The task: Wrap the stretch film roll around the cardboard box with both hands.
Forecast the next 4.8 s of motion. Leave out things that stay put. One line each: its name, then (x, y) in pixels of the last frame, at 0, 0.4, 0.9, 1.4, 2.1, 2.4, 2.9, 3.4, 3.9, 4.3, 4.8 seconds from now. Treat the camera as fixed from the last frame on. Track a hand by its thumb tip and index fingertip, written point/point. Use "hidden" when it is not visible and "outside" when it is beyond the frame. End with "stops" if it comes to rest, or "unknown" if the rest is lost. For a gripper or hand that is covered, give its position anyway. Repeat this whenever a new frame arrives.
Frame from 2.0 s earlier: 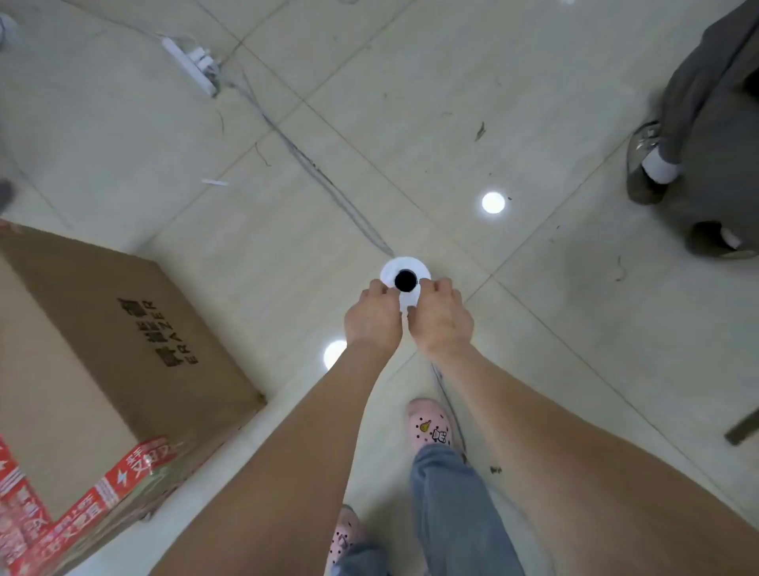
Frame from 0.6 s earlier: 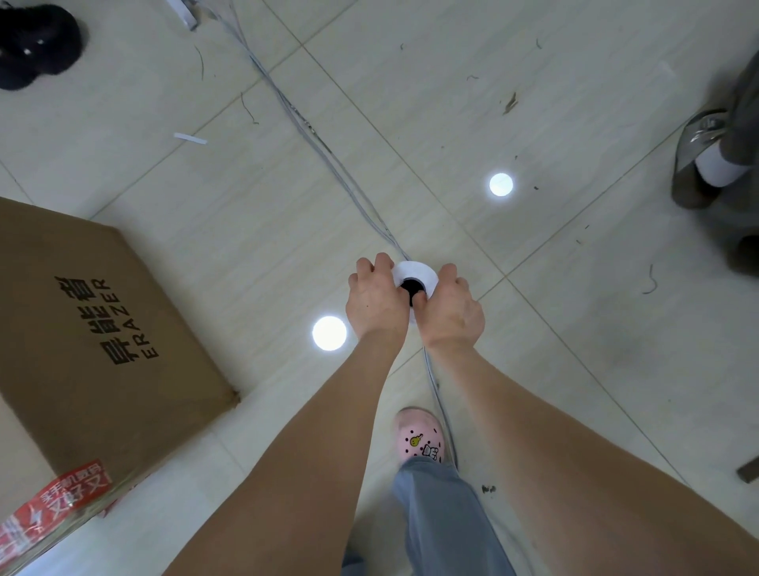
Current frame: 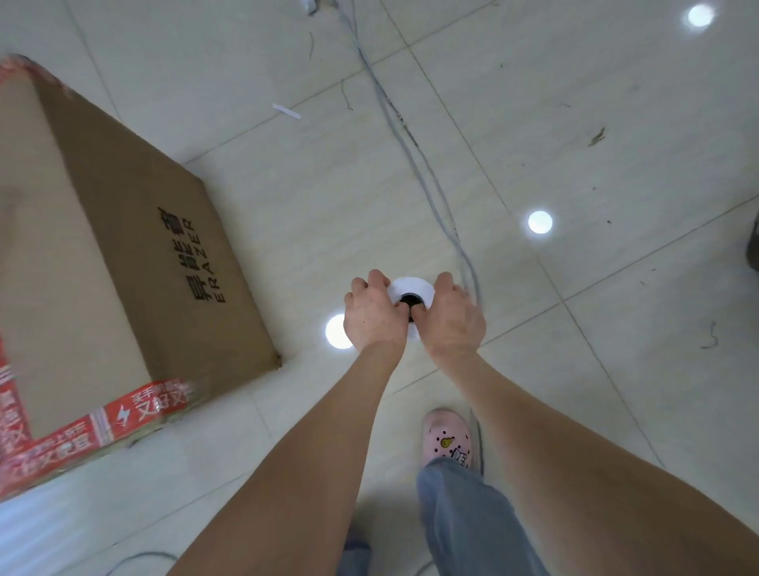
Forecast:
white stretch film roll: (412, 306) (343, 312) (336, 320) (345, 361) (347, 356) (347, 364) (403, 389) (371, 397) (344, 397) (343, 401) (342, 417)
left hand: (392, 304)/(383, 284) (326, 311)/(313, 294) (318, 318)/(306, 302) (317, 363)/(316, 326) (339, 341)/(325, 319) (332, 350)/(330, 339) (391, 375)/(391, 365) (361, 386)/(352, 373) (335, 386)/(331, 366) (329, 374)/(327, 359) (318, 401)/(328, 392)
right hand: (425, 300)/(440, 291) (356, 304)/(371, 292) (347, 312)/(366, 301) (355, 357)/(378, 348) (358, 343)/(381, 327) (355, 348)/(369, 344) (420, 372)/(439, 367) (386, 389)/(399, 376) (359, 387)/(376, 370) (357, 379)/(371, 362) (359, 390)/(375, 369)

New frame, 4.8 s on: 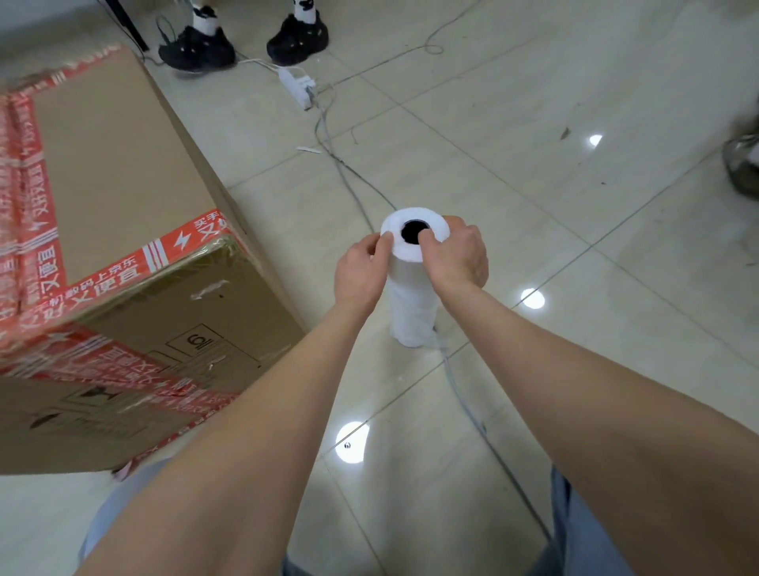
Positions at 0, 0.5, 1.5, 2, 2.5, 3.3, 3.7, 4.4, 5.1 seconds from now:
left hand: (390, 234)/(396, 248) (395, 263)/(400, 265) (388, 258)/(392, 257) (390, 262)/(398, 266) (401, 283)/(397, 266) (395, 274)/(394, 273) (389, 266)/(394, 269) (339, 255)/(347, 255) (322, 270)/(329, 283)
right hand: (430, 230)/(440, 220) (443, 226)/(448, 211) (440, 222)/(451, 225) (435, 227)/(453, 238) (446, 275)/(452, 261) (414, 301)/(418, 301) (392, 243)/(457, 211) (390, 252)/(429, 209) (376, 258)/(420, 212)

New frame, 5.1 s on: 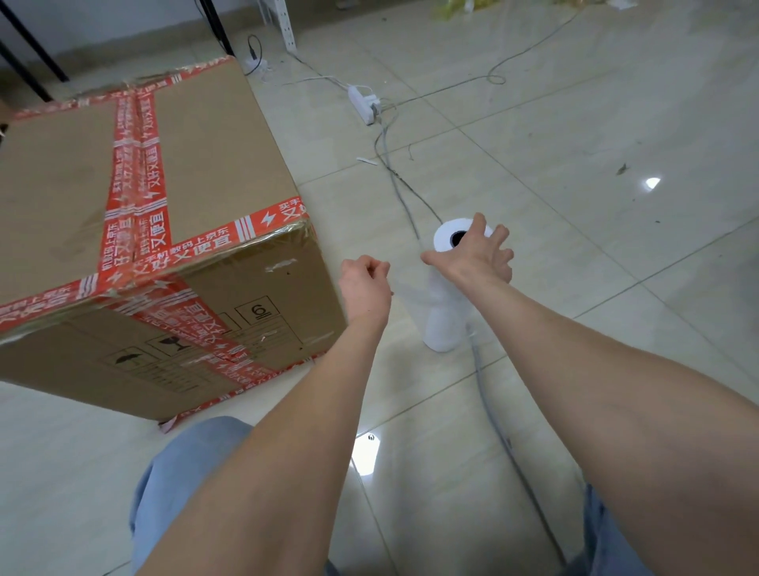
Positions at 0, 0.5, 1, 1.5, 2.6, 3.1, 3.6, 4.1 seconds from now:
white stretch film roll: (452, 289) (431, 302) (427, 298) (430, 296) (426, 300) (430, 298) (438, 307) (441, 303)
left hand: (378, 262)/(384, 275) (320, 273)/(334, 273) (324, 279)/(337, 284) (318, 281)/(331, 285) (291, 297)/(295, 300) (285, 288)/(291, 292) (292, 296)/(296, 302) (327, 302)/(331, 302)
right hand: (429, 258)/(474, 221) (425, 287)/(431, 243) (407, 273)/(434, 227) (409, 316)/(442, 310) (343, 292)/(371, 306) (338, 287)/(323, 263) (389, 247)/(377, 224) (423, 275)/(449, 233)

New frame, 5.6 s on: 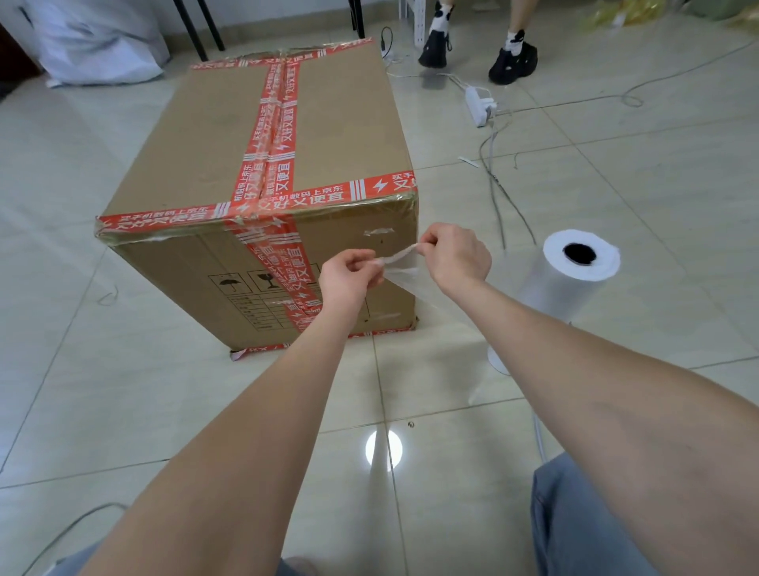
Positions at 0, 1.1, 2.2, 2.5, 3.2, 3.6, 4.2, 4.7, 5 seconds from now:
left hand: (375, 263)/(373, 258) (346, 235)/(352, 235) (376, 274)/(403, 261) (364, 263)/(405, 254) (378, 277)/(410, 254) (378, 272)/(412, 256) (338, 306)/(343, 307) (364, 316)/(401, 304) (365, 325)/(399, 313)
right hand: (422, 237)/(422, 244) (403, 218)/(411, 226) (393, 211)/(423, 211) (395, 213)/(422, 215) (420, 281)/(439, 259) (425, 279)/(428, 262) (428, 256)/(439, 220) (412, 312)/(444, 287) (412, 321)/(439, 300)

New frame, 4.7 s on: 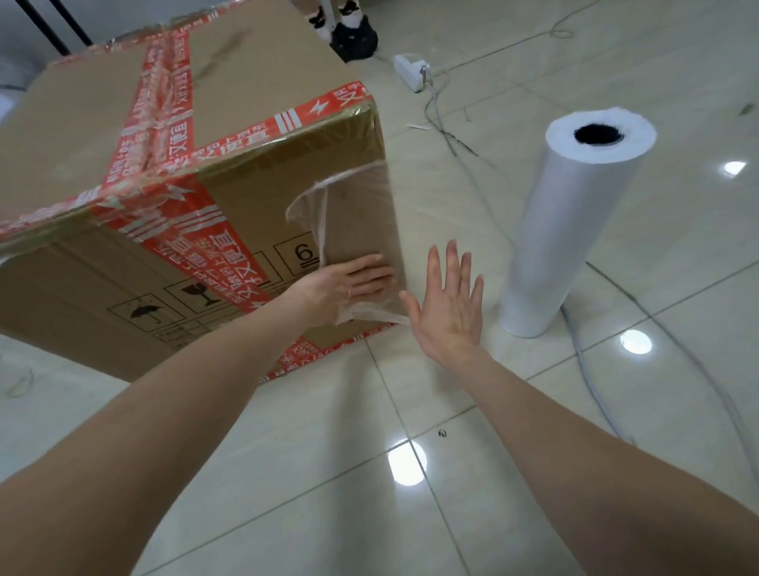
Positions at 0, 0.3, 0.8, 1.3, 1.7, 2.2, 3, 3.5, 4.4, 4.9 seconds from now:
left hand: (348, 312)/(389, 285) (351, 324)/(390, 298) (358, 331)/(396, 319) (349, 348)/(376, 336) (380, 305)/(413, 280) (370, 286)/(406, 256) (348, 227)/(380, 186) (362, 237)/(405, 200) (378, 259)/(413, 218) (378, 269)/(417, 223)
right hand: (407, 288)/(439, 245) (409, 301)/(435, 266) (404, 317)/(430, 287) (434, 335)/(451, 304) (422, 337)/(438, 304) (421, 338)/(436, 304) (435, 328)/(447, 292) (430, 324)/(440, 290) (421, 318)/(439, 285) (423, 314)/(443, 279)

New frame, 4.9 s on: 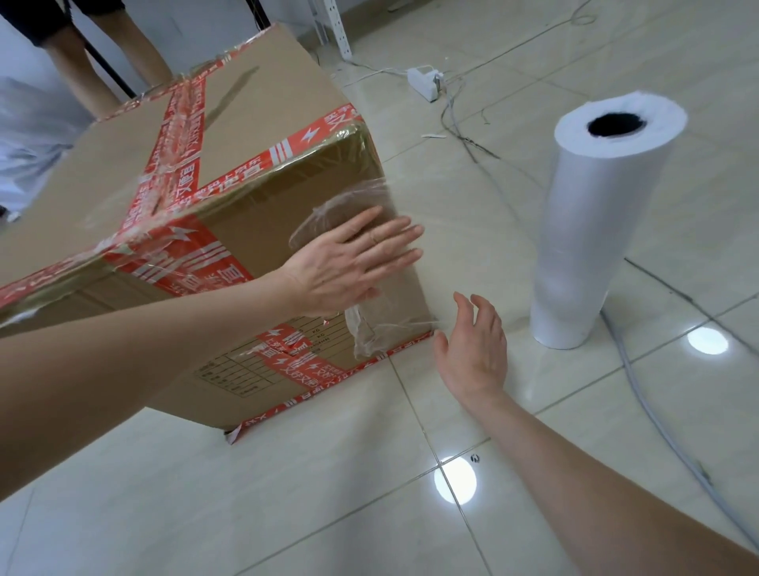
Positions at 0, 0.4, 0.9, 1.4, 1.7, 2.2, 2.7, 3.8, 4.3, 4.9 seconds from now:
white stretch film roll: (588, 223) (588, 223) (588, 223) (588, 223) (588, 223) (587, 240) (566, 213) (552, 182) (540, 187) (521, 157)
left hand: (388, 290)/(423, 240) (381, 311)/(418, 281) (381, 334)/(424, 308) (374, 260)/(403, 231) (436, 182)/(460, 150) (602, 113)/(575, 116) (558, 122)/(555, 122) (528, 95)/(518, 93) (513, 90)/(507, 89) (493, 69)/(488, 71)
right hand: (443, 332)/(462, 294) (449, 330)/(468, 293) (452, 329)/(472, 291) (445, 282)/(467, 241) (494, 207)/(489, 149) (623, 122)/(604, 123) (595, 104)/(610, 106) (576, 87)/(587, 83) (560, 83)/(564, 80) (536, 62)/(550, 62)

